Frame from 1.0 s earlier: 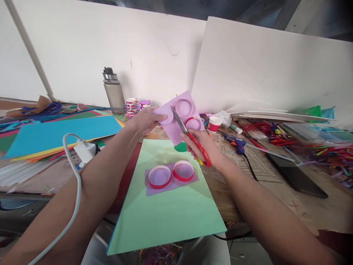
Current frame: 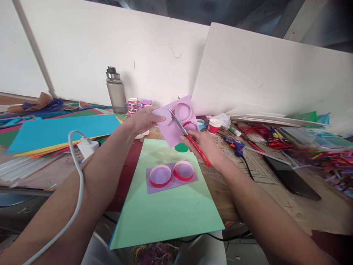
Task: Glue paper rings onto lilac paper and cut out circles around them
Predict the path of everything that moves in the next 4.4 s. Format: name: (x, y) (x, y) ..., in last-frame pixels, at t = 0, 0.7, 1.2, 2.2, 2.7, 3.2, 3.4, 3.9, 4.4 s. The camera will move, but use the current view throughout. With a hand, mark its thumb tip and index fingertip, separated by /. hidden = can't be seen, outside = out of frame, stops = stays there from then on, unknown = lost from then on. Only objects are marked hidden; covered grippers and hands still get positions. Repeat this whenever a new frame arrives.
red and yellow scissors: (190, 139) (189, 139) (188, 140) (203, 124) (208, 122) (204, 124) (203, 123) (190, 131) (191, 132)
lilac sheet with two small rings: (178, 121) (174, 127) (174, 129) (171, 143) stops
lilac paper circle template: (163, 117) (163, 120) (163, 123) (183, 129) (186, 126) (184, 128) (183, 127) (174, 116) (173, 116)
lilac paper cutout circle: hidden hidden hidden (184, 132) (187, 128) (185, 129) (184, 129) (173, 116) (173, 115)
left hand: (168, 120)/(166, 116) (168, 125)/(169, 119) (166, 126)/(167, 121) (189, 135)/(186, 134) (194, 128)/(191, 129) (192, 130)/(190, 130) (190, 129)/(188, 129) (181, 116)/(177, 115) (181, 115)/(175, 114)
right hand: (179, 139)/(192, 145) (179, 139)/(189, 145) (179, 140)/(188, 146) (187, 128)/(197, 120) (193, 123)/(202, 122) (188, 126)/(198, 123) (189, 126)/(196, 120) (182, 133)/(182, 132) (182, 132)/(185, 137)

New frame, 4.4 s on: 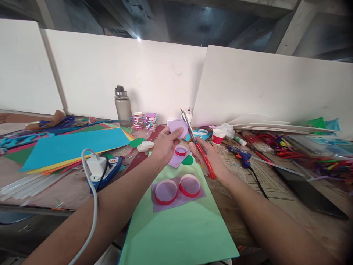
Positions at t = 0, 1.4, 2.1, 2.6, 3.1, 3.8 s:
lilac paper circle template: (179, 130) (179, 129) (177, 129) (177, 132) (175, 134) (176, 138)
lilac paper cutout circle: (178, 129) (177, 128) (175, 128) (176, 131) (174, 132) (175, 138)
left hand: (186, 129)/(180, 127) (185, 130)/(183, 128) (182, 132)/(181, 128) (183, 136)/(181, 132) (180, 138)/(180, 134) (179, 142)/(180, 139)
right hand: (187, 146)/(191, 150) (187, 145)/(195, 152) (188, 147)/(195, 153) (188, 147)/(195, 153) (188, 149)/(198, 154) (190, 147)/(191, 146)

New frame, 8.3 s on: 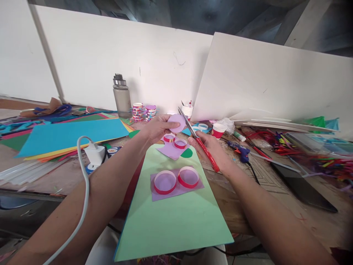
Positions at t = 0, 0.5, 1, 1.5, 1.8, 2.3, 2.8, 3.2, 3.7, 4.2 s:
red and yellow scissors: (198, 141) (198, 141) (203, 134) (210, 129) (211, 129) (198, 137) stops
lilac paper circle template: (176, 124) (175, 125) (181, 132) (190, 135) (191, 133) (180, 122) (180, 122) (178, 122) stops
lilac paper cutout circle: (176, 124) (175, 125) (181, 133) (190, 136) (191, 134) (180, 122) (180, 122) (178, 122) stops
left hand: (182, 125)/(181, 124) (180, 127)/(180, 125) (185, 136)/(185, 133) (195, 139)/(194, 136) (198, 135)/(195, 134) (186, 121)/(183, 120) (187, 122)/(184, 121) (184, 122)/(183, 120) (184, 126)/(182, 123) (182, 126)/(179, 124)
right hand: (187, 139)/(198, 146) (187, 141)/(200, 147) (192, 135)/(196, 138) (195, 134)/(203, 127) (197, 130)/(204, 127) (188, 136)/(193, 143) (188, 137)/(193, 143) (189, 136)/(196, 145) stops

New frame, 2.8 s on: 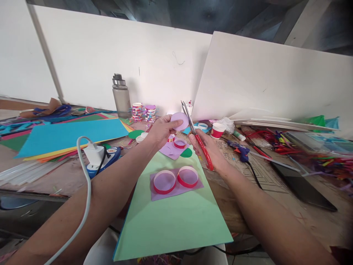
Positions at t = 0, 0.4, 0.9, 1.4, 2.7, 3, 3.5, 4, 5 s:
red and yellow scissors: (197, 137) (197, 136) (195, 138) (194, 139) (211, 132) (201, 137) (196, 141) (197, 141) (197, 138)
lilac paper circle template: (179, 121) (177, 121) (177, 124) (176, 124) (188, 135) (176, 127) (175, 128) (174, 129) (179, 123)
lilac paper cutout circle: (179, 121) (177, 121) (177, 124) (176, 124) (187, 134) (176, 127) (175, 128) (174, 129) (179, 123)
left hand: (186, 122)/(183, 120) (183, 122)/(182, 120) (183, 125)/(181, 123) (181, 125)/(178, 124) (193, 134)/(190, 134) (181, 127)/(176, 127) (181, 129)/(176, 128) (179, 129)/(177, 128) (184, 121)/(179, 122)
right hand: (188, 137)/(192, 143) (188, 136)/(196, 145) (187, 138)/(196, 146) (188, 138)/(194, 145) (194, 132)/(198, 127) (190, 136)/(195, 140) (187, 140)/(197, 146) (187, 142)/(199, 148) (188, 136)/(196, 144)

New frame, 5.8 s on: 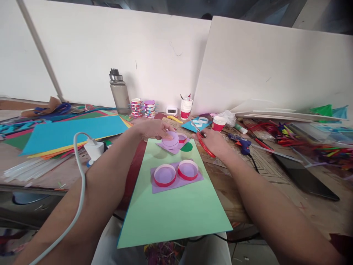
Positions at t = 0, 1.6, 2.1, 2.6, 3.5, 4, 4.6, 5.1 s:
red and yellow scissors: (202, 140) (206, 132) stops
lilac sheet with two small rings: (176, 144) (176, 144) (176, 144) (176, 144) (169, 145) (172, 138) (188, 118) (185, 116)
lilac paper circle template: (170, 138) (164, 120) (164, 120) (162, 119) (163, 120) (163, 119) (176, 125) (176, 125)
lilac paper cutout circle: (170, 141) (159, 152) stops
curved lilac paper scrap: hidden hidden (197, 144) (217, 220) stops
left hand: (172, 137)/(172, 130) (161, 116)/(160, 119) (164, 118)/(161, 119) (164, 117)/(159, 120) (165, 119)/(161, 120) (165, 116)/(161, 119) (178, 122)/(173, 125) (179, 122)/(174, 119)

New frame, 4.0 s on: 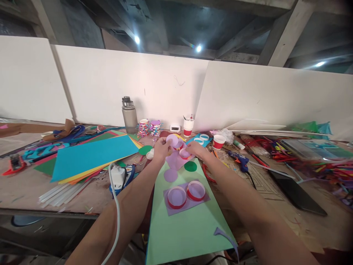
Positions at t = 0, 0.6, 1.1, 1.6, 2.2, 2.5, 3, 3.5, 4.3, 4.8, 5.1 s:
lilac sheet with two small rings: (179, 156) (195, 140) (195, 139) (187, 131) (191, 132) (190, 131) (190, 133) (188, 133) (185, 133) (186, 132) (179, 132)
lilac paper circle template: (172, 141) (184, 147) (184, 147) (182, 144) (185, 143) (185, 142) (186, 145) (183, 143) (182, 143) (182, 143) (177, 142)
left hand: (173, 139)/(170, 141) (186, 145)/(181, 146) (187, 145)/(181, 141) (184, 141)/(179, 138) (188, 144)/(186, 143) (189, 144)/(185, 143) (180, 136)/(183, 139) (189, 143)/(185, 139) (187, 143)/(183, 140) (186, 142)/(183, 139) (182, 140)/(177, 138)
right hand: (182, 144)/(183, 142) (200, 140)/(199, 137) (199, 138)/(199, 134) (187, 142)/(187, 143) (186, 144)/(188, 146) (186, 144)/(188, 145) (186, 143)/(186, 142) (183, 146)/(185, 145) (184, 146)/(187, 147) (184, 145)/(187, 148) (182, 141)/(185, 148)

